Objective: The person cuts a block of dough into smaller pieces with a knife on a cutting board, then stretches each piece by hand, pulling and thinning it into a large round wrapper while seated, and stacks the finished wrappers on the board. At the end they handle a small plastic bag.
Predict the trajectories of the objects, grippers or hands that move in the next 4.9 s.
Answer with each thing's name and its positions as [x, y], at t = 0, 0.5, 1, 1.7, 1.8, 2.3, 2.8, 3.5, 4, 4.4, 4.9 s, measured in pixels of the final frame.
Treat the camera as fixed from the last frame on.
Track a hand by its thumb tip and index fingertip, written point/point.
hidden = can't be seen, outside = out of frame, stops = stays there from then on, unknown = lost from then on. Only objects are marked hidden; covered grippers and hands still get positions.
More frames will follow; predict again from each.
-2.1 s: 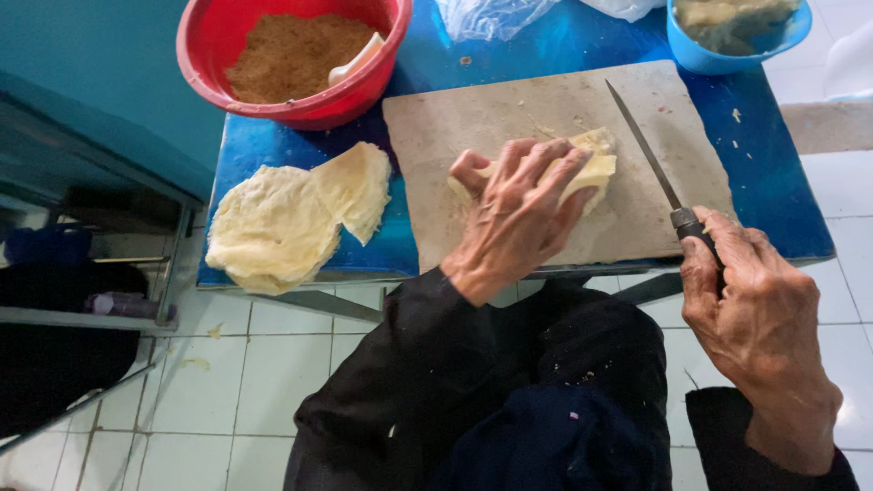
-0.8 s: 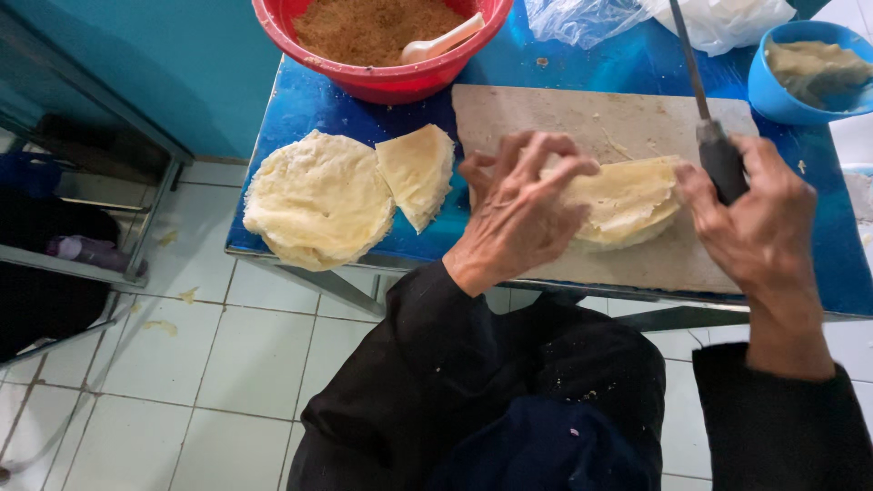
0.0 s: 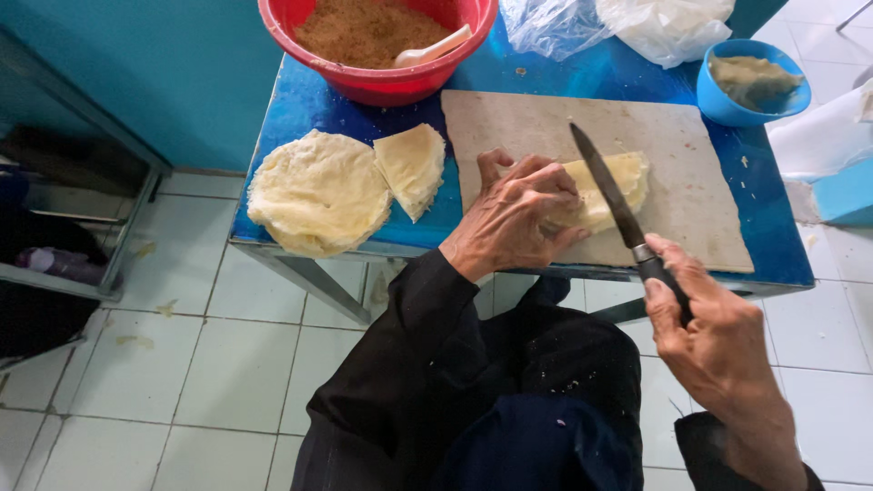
black-handled knife: [633, 236] [610, 234] [622, 245] [623, 234] [620, 238] [649, 247] [609, 249] [601, 250] stops
folded stack of dough wrappers: [597, 191] [614, 196] [634, 211] [641, 204] [635, 205] [604, 206] [599, 199] [578, 205] [590, 204] [586, 203] [587, 215]
left hand: [582, 241]/[572, 216] [579, 236]/[593, 186] [597, 249]/[599, 204] [603, 241]/[603, 199] [600, 238]/[597, 201] [573, 226]/[563, 212] [567, 225]/[573, 195] [524, 179]/[530, 131] [559, 217]/[572, 188] [566, 225]/[565, 220] [571, 238]/[568, 235]
right hand: [651, 285]/[656, 237] [612, 300]/[620, 253] [617, 309]/[632, 263] [617, 298]/[633, 254] [618, 300]/[629, 258] [657, 301]/[671, 254] [615, 298]/[625, 254] [608, 303]/[615, 257] [604, 302]/[611, 257] [601, 310]/[606, 260] [607, 314]/[611, 263]

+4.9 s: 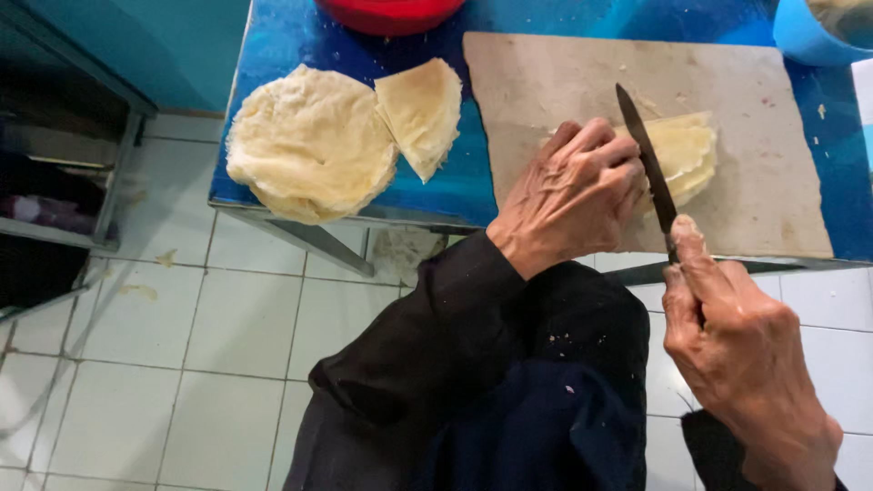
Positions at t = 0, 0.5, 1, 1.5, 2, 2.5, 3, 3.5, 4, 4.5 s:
black-handled knife: [666, 211] [672, 189] [665, 173] [676, 203] [676, 223] [682, 221] [684, 211] [685, 207] [781, 190] [757, 92]
folded stack of dough wrappers: [662, 161] [670, 132] [670, 131] [672, 137] [666, 138] [671, 135] [679, 143] [681, 141] [644, 158] [625, 139]
left hand: [633, 191]/[628, 187] [633, 176]/[634, 170] [632, 157]/[639, 158] [632, 168]/[638, 155] [623, 170]/[626, 157] [623, 167]/[632, 145] [634, 169]/[640, 149] [633, 170]/[637, 148] [632, 168]/[663, 104] [611, 140]/[595, 100]
right hand: [670, 287]/[681, 223] [677, 248]/[686, 192] [666, 240]/[677, 181] [681, 269]/[691, 211] [678, 294]/[693, 237] [679, 300]/[694, 243] [672, 279]/[690, 224] [678, 275]/[692, 222] [790, 248]/[805, 200] [755, 137]/[775, 102]

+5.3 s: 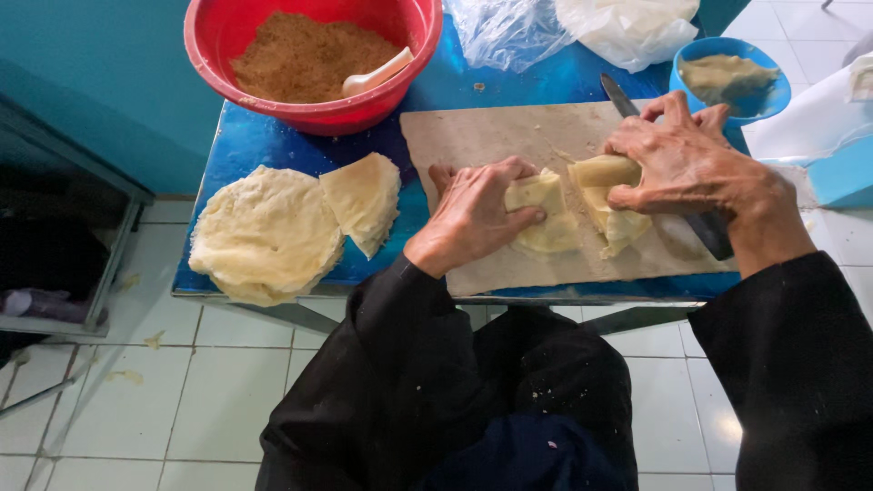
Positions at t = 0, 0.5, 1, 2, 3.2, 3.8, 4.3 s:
folded stack of dough wrappers: [540, 211] [534, 204] [535, 279] [532, 444] [442, 404] [446, 275] [543, 189]
cut half of dough wrapper stack: [608, 199] [621, 206] [608, 312] hidden hidden hidden hidden
left hand: [539, 220]/[531, 177] [533, 202]/[511, 171] [540, 279]/[532, 245] [484, 415]/[502, 387] [400, 456]/[382, 390] [236, 184]/[189, 138] [435, 176]/[431, 121]
right hand: [617, 202]/[612, 157] [630, 210]/[620, 169] [638, 331]/[617, 274] outside/[560, 475] [467, 408]/[464, 350] [452, 279]/[461, 248] [570, 192]/[565, 165]

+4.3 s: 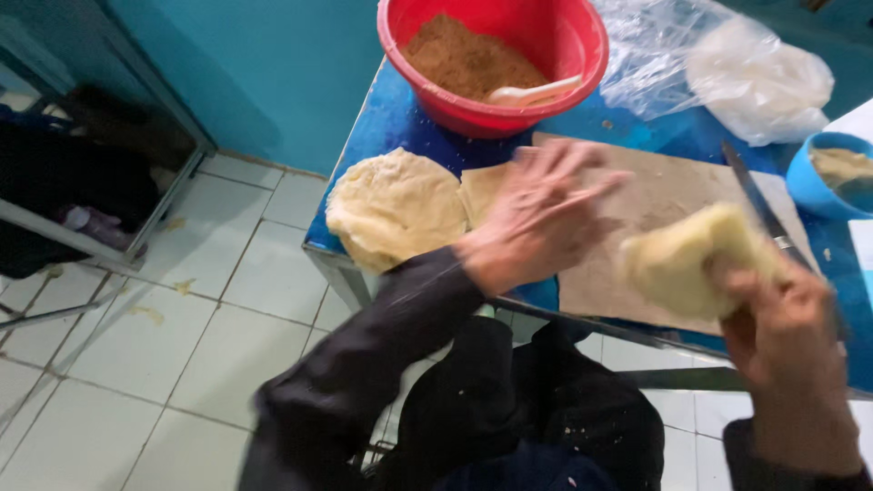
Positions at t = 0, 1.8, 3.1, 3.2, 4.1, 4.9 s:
folded stack of dough wrappers: [696, 262] [591, 392] [405, 407] [397, 408] stops
wedge of dough wrappers: [482, 191] [482, 191] [482, 191] [482, 191] [482, 191] [512, 213]
clear plastic bag: [655, 57] [638, 462] [522, 430] [507, 429] [519, 422] [516, 423]
right hand: [731, 273]/[720, 246] [640, 404]/[602, 366] [519, 299]/[531, 229] [494, 282]/[503, 203] [524, 195]/[527, 162] [510, 227]/[504, 186]

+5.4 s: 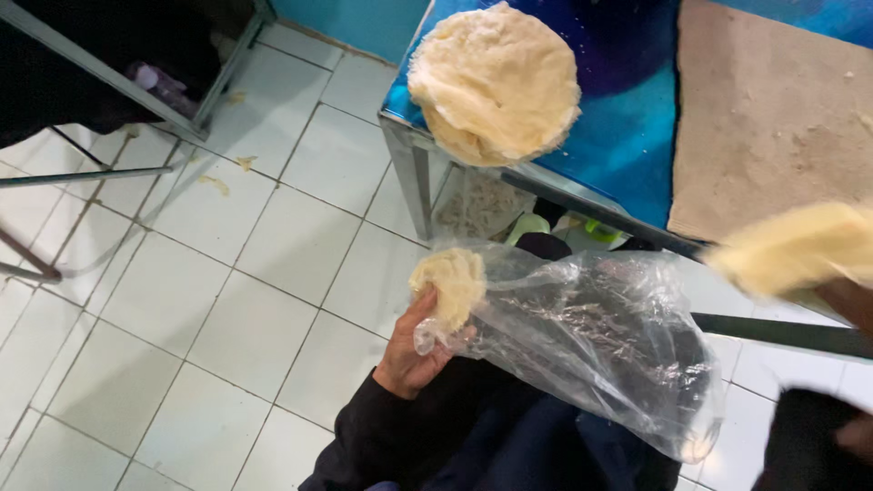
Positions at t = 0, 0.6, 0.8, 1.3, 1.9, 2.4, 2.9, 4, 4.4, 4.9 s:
folded stack of dough wrappers: [449, 285] [537, 324] [546, 334] [562, 344] [556, 365] [555, 340] [571, 363] [826, 223] outside outside
wedge of dough wrappers: [798, 250] [645, 415] [645, 431] [583, 395] hidden hidden hidden hidden hidden hidden
clear plastic bag: [580, 334] [623, 401] [616, 405] [612, 420] [604, 410] [605, 383] [577, 376] [819, 247] outside outside
left hand: [431, 291]/[455, 271] [521, 322]/[556, 314] [528, 329]/[562, 323] [533, 327]/[573, 342] [562, 366]/[577, 360] [566, 350]/[575, 335] [578, 365]/[605, 363] outside outside outside
right hand: [743, 278]/[752, 223] [655, 426]/[645, 391] [681, 455]/[643, 404] [599, 424]/[597, 393] [605, 417]/[591, 402] [663, 474]/[673, 418] [628, 420]/[633, 371] [689, 378]/[695, 345] [706, 306]/[701, 292] [686, 305]/[672, 300]

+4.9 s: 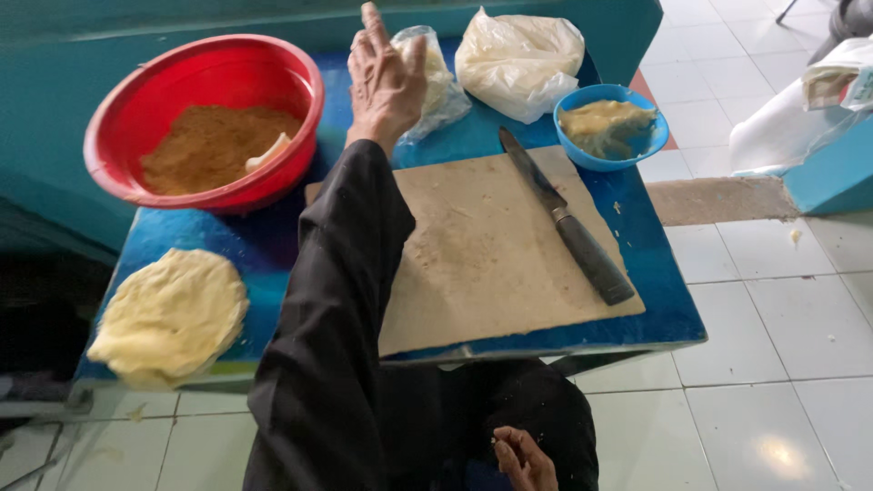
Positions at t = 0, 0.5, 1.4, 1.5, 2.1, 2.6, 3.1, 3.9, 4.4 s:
round stack of dough wrappers: [169, 316] [169, 316] [170, 316] [162, 323] [216, 473] outside outside [444, 479] [450, 486]
left hand: [434, 23]/outside [201, 238]/[199, 221] [146, 316]/[107, 282] [138, 320]/[109, 293] outside/[133, 462] outside outside/[441, 488] [410, 473]/[454, 465] [432, 489]/[455, 467]
right hand: [485, 411]/[482, 407] [492, 448]/[489, 433] [453, 468]/[451, 452] [455, 473]/[452, 456] [482, 483]/[470, 463] outside outside outside outside

